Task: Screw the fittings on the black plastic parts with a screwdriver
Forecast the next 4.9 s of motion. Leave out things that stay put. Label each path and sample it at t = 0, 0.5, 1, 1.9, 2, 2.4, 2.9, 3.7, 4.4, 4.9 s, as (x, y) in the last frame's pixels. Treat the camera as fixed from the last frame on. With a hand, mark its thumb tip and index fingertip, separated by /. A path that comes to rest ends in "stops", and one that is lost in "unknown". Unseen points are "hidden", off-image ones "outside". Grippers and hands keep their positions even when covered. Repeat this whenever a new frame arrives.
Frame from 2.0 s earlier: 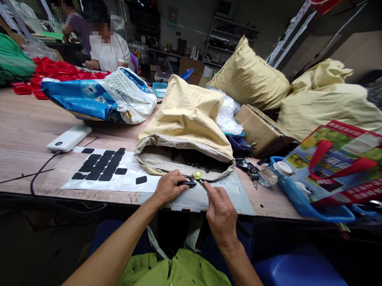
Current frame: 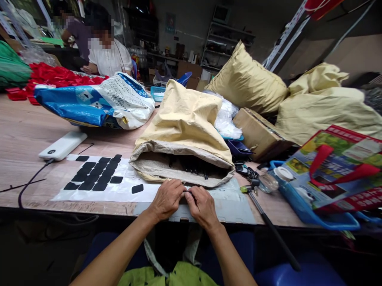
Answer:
small hammer with yellow-green head: (270, 225) (270, 225) (270, 225) (270, 225) (270, 225) (270, 225) (270, 225) (243, 220) (213, 214) (216, 213)
black plastic part: hidden hidden hidden hidden hidden (185, 184) (185, 191) stops
left hand: (185, 192)/(186, 193) (181, 193)/(182, 197) (180, 197)/(183, 197) (173, 160)/(170, 162) (172, 161)/(168, 163) (184, 184)/(183, 183) (184, 194)/(186, 189) stops
right hand: (188, 192)/(188, 196) (187, 191)/(187, 200) (188, 195)/(186, 200) (197, 190)/(194, 195) (198, 190)/(195, 195) (199, 189)/(199, 183) (194, 197)/(190, 183) unknown

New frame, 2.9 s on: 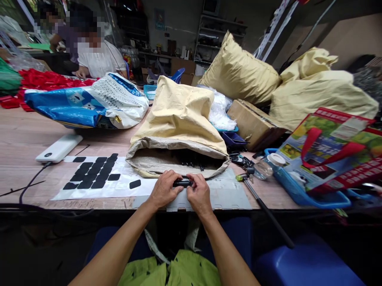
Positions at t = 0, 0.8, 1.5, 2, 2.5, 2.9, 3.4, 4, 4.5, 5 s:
small hammer with yellow-green head: (266, 210) (238, 205) (207, 201) (210, 199) (232, 201) (259, 208) stops

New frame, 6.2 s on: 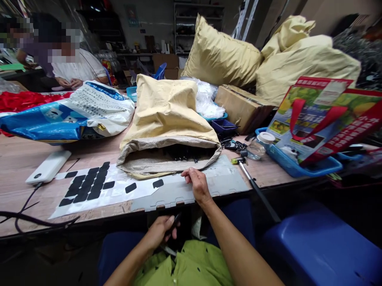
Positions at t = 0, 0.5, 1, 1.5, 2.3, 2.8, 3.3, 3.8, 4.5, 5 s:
black plastic part: (173, 223) (174, 208) (172, 202) hidden hidden hidden hidden hidden hidden hidden
pale yellow open sack: (168, 125) (168, 125) (168, 125) (168, 125) (167, 115) (167, 108) (169, 117) (166, 121) stops
pile of black plastic parts: (183, 155) (183, 155) (183, 155) (183, 155) (183, 155) (183, 155) (181, 149) (171, 156) stops
left hand: (179, 215)/(178, 229) (177, 200)/(182, 210) (174, 194)/(181, 202) (182, 225)/(179, 229) (176, 119)/(179, 121) (170, 112)/(173, 103) (177, 135)/(170, 142) (164, 152)/(161, 151) (166, 161)/(162, 162) (177, 181)/(176, 177)
right hand: (191, 167)/(182, 175) (191, 167)/(182, 175) (176, 185)/(176, 188) (184, 177)/(179, 185) (182, 175)/(181, 178) (187, 131)/(187, 128) (186, 132)/(191, 126) (176, 144)/(179, 139) (236, 170)/(232, 168) (249, 177)/(248, 174)

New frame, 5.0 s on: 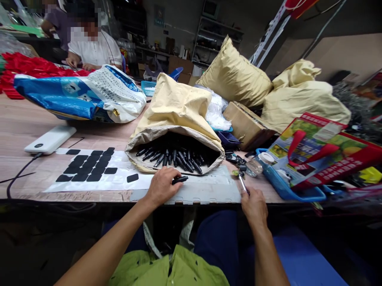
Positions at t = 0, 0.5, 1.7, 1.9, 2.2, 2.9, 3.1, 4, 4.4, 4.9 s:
small hammer with yellow-green head: (252, 203) (210, 212) (239, 203) stops
black plastic part: (178, 180) (180, 182) (180, 177) (179, 177) (180, 178) (181, 185) (182, 183) (183, 199) hidden hidden
black plastic part: hidden hidden hidden hidden hidden hidden hidden (197, 166) (197, 167) (183, 181)
left hand: (179, 180)/(178, 177) (181, 184)/(180, 181) (178, 173)/(177, 184) (178, 172)/(177, 183) (179, 174)/(175, 184) (182, 179)/(179, 186) (183, 182)/(182, 184) (181, 201)/(186, 198) (168, 229)/(175, 224) (183, 182)/(185, 177)
right hand: (245, 190)/(244, 188) (200, 203)/(201, 188) (236, 194)/(233, 185) (236, 189)/(232, 181) (233, 189)/(233, 180) (185, 184)/(183, 185) (185, 183)/(184, 185) (201, 175)/(203, 169) (198, 171)/(199, 170) (192, 184)/(190, 178)

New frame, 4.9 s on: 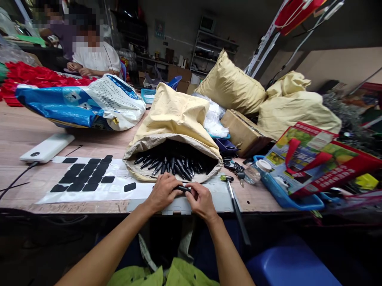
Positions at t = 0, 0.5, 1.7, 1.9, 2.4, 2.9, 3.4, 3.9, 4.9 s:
small hammer with yellow-green head: (238, 210) (244, 208) (225, 205) (238, 212) stops
left hand: (182, 190)/(184, 185) (181, 191)/(180, 186) (181, 184)/(179, 187) (179, 179)/(176, 189) (178, 178)/(177, 190) (180, 182)/(176, 193) (182, 186)/(178, 193) (183, 194)/(182, 196) (175, 164)/(171, 165)
right hand: (191, 192)/(189, 186) (237, 193)/(237, 191) (217, 192)/(215, 180) (229, 194)/(225, 185) (228, 191)/(227, 182) (184, 186)/(182, 187) (183, 191)/(182, 190) (192, 197)/(191, 181) (197, 190)/(197, 180)

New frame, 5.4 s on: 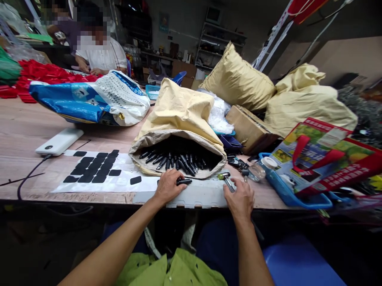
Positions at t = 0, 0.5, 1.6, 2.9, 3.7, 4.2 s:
small hammer with yellow-green head: (242, 204) (218, 201) (241, 207) (241, 203) stops
black plastic part: hidden hidden hidden hidden (165, 167) (178, 180)
left hand: (184, 184)/(183, 180) (185, 185)/(183, 180) (185, 182)/(185, 181) (176, 229)/(173, 235) (167, 170)/(162, 171) (176, 182)/(177, 176)
right hand: (226, 185)/(228, 180) (210, 187)/(206, 181) (229, 188)/(228, 180) (231, 184)/(231, 177) stops

